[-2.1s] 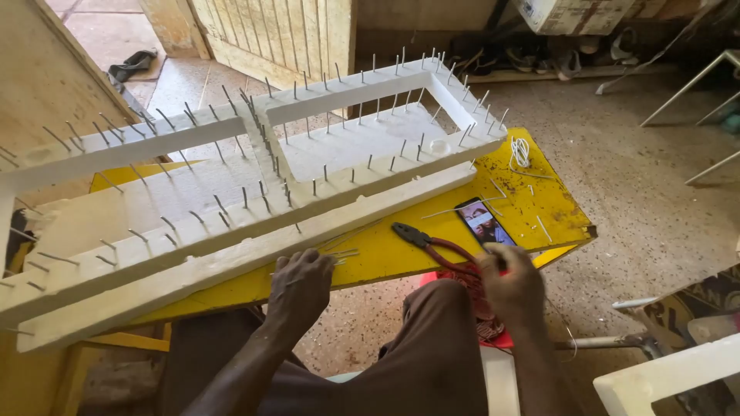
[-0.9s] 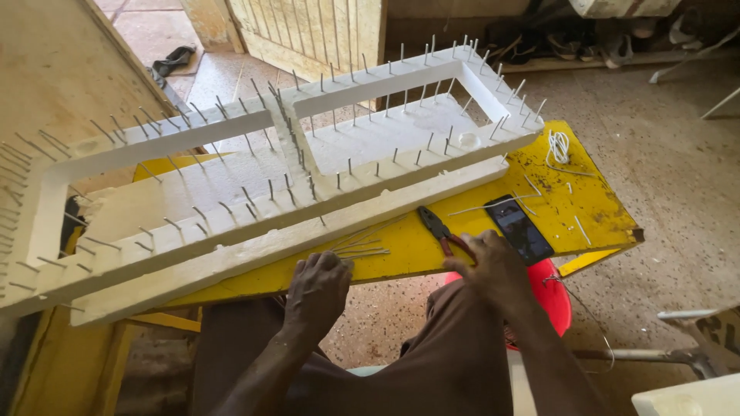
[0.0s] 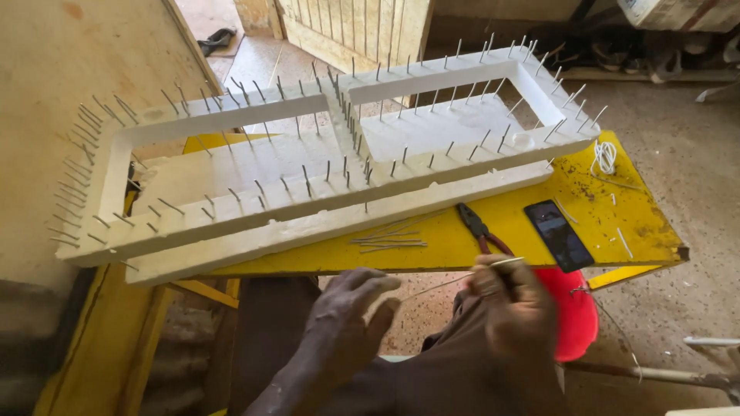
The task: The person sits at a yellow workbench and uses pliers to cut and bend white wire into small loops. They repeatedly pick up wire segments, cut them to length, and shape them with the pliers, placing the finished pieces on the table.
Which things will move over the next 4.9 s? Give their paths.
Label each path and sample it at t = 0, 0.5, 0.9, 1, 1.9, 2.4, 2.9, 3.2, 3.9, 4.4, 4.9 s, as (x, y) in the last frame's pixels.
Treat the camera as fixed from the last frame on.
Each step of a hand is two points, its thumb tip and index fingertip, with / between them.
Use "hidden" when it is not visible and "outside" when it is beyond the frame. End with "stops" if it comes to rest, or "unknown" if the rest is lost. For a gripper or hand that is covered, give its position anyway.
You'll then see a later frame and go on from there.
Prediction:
long white wire: (453, 280) (370, 307) (334, 288) (331, 291) (352, 323) (362, 326) (363, 335) (373, 342) (385, 351) (396, 355) (395, 359)
single short wire piece: hidden hidden (390, 246) (390, 245) (365, 299) (370, 300) (371, 313) (382, 331) (394, 338) (400, 344) (398, 351)
left hand: (397, 301)/(399, 280) (367, 314)/(366, 328) (325, 297)/(342, 287) (321, 300)/(342, 291) (359, 296)/(372, 298) (367, 300)/(382, 302) (371, 312)/(384, 319) (383, 325)/(396, 337) (390, 335)/(406, 358) (399, 348)/(412, 367) (399, 356)/(410, 375)
right hand: (480, 269)/(479, 261) (423, 273)/(410, 274) (415, 244)/(418, 240) (417, 241)/(421, 242) (369, 328)/(367, 315) (369, 328)/(366, 316) (402, 300)/(401, 297) (395, 293)/(379, 294) (411, 296)/(396, 304) (408, 302)/(393, 312) (403, 310)/(391, 319)

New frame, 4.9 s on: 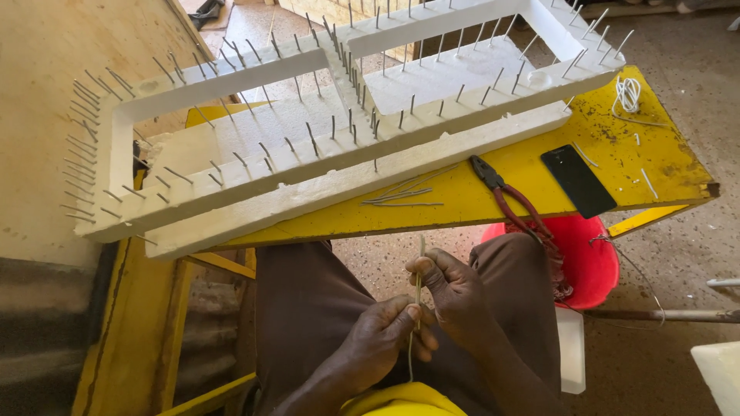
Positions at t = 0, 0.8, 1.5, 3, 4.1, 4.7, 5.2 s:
red-handled pliers: (504, 193) (504, 193) (504, 193) (504, 193) (504, 193) (505, 189) (524, 198)
long white wire: (416, 309) (412, 311) (411, 303) (422, 270) (444, 273) (435, 252) (424, 227)
left hand: (419, 307)/(432, 324) (419, 308)/(428, 330) (415, 294)/(423, 313) (401, 285)/(414, 275) (408, 282)/(423, 278) (391, 274)/(402, 274) (391, 251)/(393, 247)
right hand: (420, 262)/(409, 272) (412, 269)/(407, 286) (410, 257)/(392, 265) (417, 281)/(423, 291) (461, 262)/(447, 262) (504, 209)/(528, 184) (520, 234)/(520, 236)

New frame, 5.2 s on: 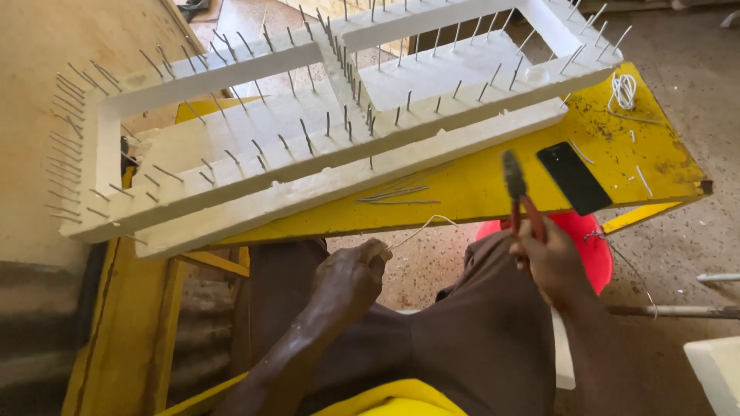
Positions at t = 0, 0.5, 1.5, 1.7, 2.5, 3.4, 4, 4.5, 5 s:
red-handled pliers: (519, 200) (441, 274) (448, 237) (451, 232) (457, 235) (474, 254) (433, 279) (434, 285) (437, 289)
long white wire: (419, 230) (425, 214) (456, 201) (457, 197) (453, 190) (401, 205) (397, 228) (394, 240) (395, 242)
left hand: (386, 254)/(388, 250) (387, 235)/(396, 239) (423, 223)/(429, 223) (424, 215)/(430, 219) (416, 212)/(428, 219) (393, 217)/(399, 243) (399, 242)/(398, 258) (399, 252)/(401, 260) (383, 239)/(405, 264)
right hand: (515, 236)/(516, 238) (436, 314)/(418, 294) (430, 249)/(438, 257) (434, 234)/(436, 263) (437, 241)/(450, 270) (462, 270)/(446, 277) (424, 297)/(410, 311) (425, 303)/(410, 295) (432, 304)/(417, 308)

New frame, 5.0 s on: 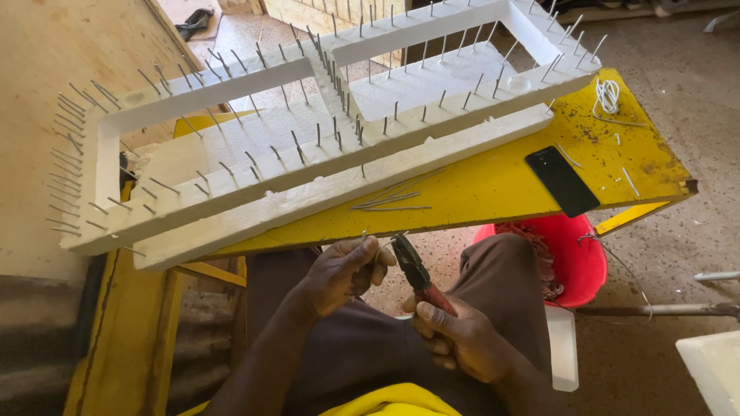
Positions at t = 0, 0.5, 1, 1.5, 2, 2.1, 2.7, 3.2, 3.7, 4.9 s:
red-handled pliers: (423, 289) (424, 294) (422, 300) (435, 299) (426, 302) (425, 303) (418, 299) (440, 295) (433, 294) (425, 295)
long white wire: (383, 245) (387, 254) (385, 262) (389, 265) (384, 269) (384, 271) (378, 268) (366, 252) (374, 240) (377, 265)
left hand: (371, 242)/(393, 265) (383, 254)/(380, 276) (379, 261)/(364, 290) (378, 267)/(383, 290) (376, 272)/(394, 282) (374, 272)/(392, 283) (368, 271)/(387, 282) (362, 249)/(369, 246) (359, 244)/(363, 241) (385, 275)/(359, 292)
right hand: (421, 304)/(406, 308) (410, 315)/(410, 316) (412, 319)/(420, 316) (428, 320)/(413, 320) (419, 322)/(428, 331) (415, 314)/(435, 338) (414, 312)/(435, 328) (427, 308)/(449, 331) (420, 305)/(427, 335) (422, 311)/(433, 319)

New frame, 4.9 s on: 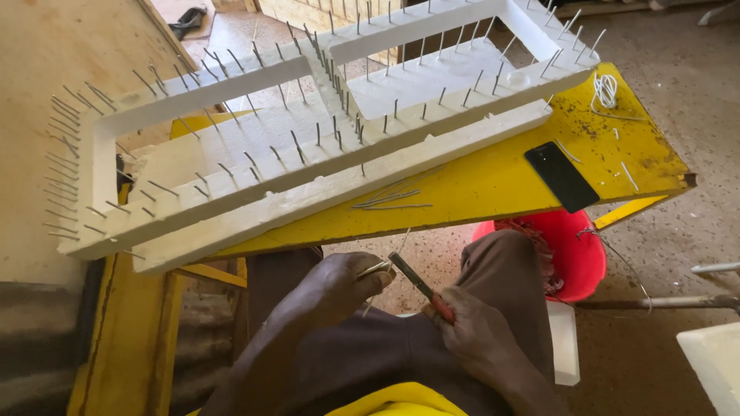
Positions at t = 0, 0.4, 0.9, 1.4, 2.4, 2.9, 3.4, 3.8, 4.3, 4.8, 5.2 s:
red-handled pliers: (429, 294) (435, 292) (434, 294) (426, 295) (465, 261) (469, 260) (494, 224) (485, 190) (471, 184) stops
bunch of short wire pieces: (390, 201) (390, 201) (390, 201) (390, 201) (402, 198) (407, 198) (401, 200) (377, 203) (365, 270) (355, 280) (341, 270)
left hand: (390, 275)/(365, 293) (380, 268)/(399, 276) (386, 266)/(404, 279) (382, 274)/(393, 276) (387, 204)/(382, 212) (395, 211)/(389, 205) (394, 225)/(387, 207) (379, 222)/(372, 221) (371, 265)/(385, 246) (360, 275)/(379, 247) (352, 265)/(350, 235)
right hand: (426, 309)/(438, 318) (425, 309)/(442, 323) (422, 307)/(439, 323) (416, 305)/(440, 321) (455, 271)/(440, 263) (456, 269)/(445, 262) (465, 254)/(490, 249) (486, 199)/(497, 190) (415, 189)/(410, 183) (398, 188)/(390, 177) (381, 201)/(371, 187)

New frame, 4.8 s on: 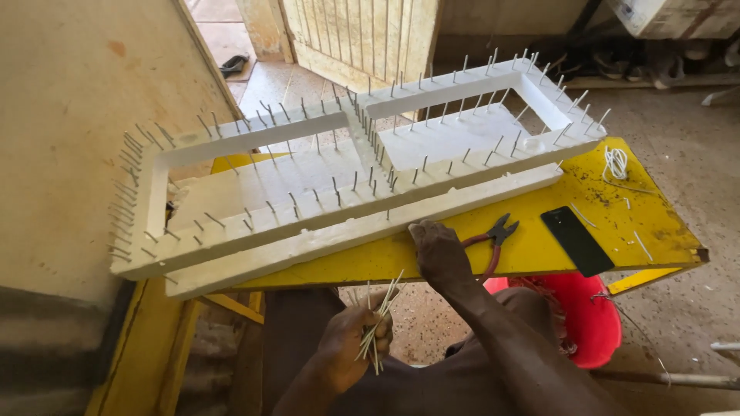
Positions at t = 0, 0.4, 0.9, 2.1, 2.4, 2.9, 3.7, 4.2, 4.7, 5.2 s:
red-handled pliers: (490, 239) (490, 239) (490, 239) (490, 239) (490, 239) (490, 239) (499, 241) (472, 234) (468, 241) (462, 236)
bunch of short wire pieces: (375, 325) (361, 314) (394, 320) (394, 361) (403, 358) (439, 321) (543, 241) (513, 223) (505, 221) (518, 194)
left hand: (380, 320)/(398, 293) (373, 310)/(372, 279) (397, 308)/(401, 316) (406, 369)/(412, 360) (417, 365)/(423, 365) (428, 346)/(428, 337) (492, 291)/(494, 259) (431, 260)/(434, 249) (433, 266)/(427, 259) (433, 265)/(425, 260)
right hand: (419, 238)/(411, 227) (404, 250)/(395, 236) (403, 307)/(401, 294) (424, 311)/(404, 306) (402, 341)/(384, 330) (433, 309)/(409, 306) (540, 224)/(532, 226) (518, 215)/(512, 210) (521, 208)/(523, 202) (498, 219)/(488, 205)

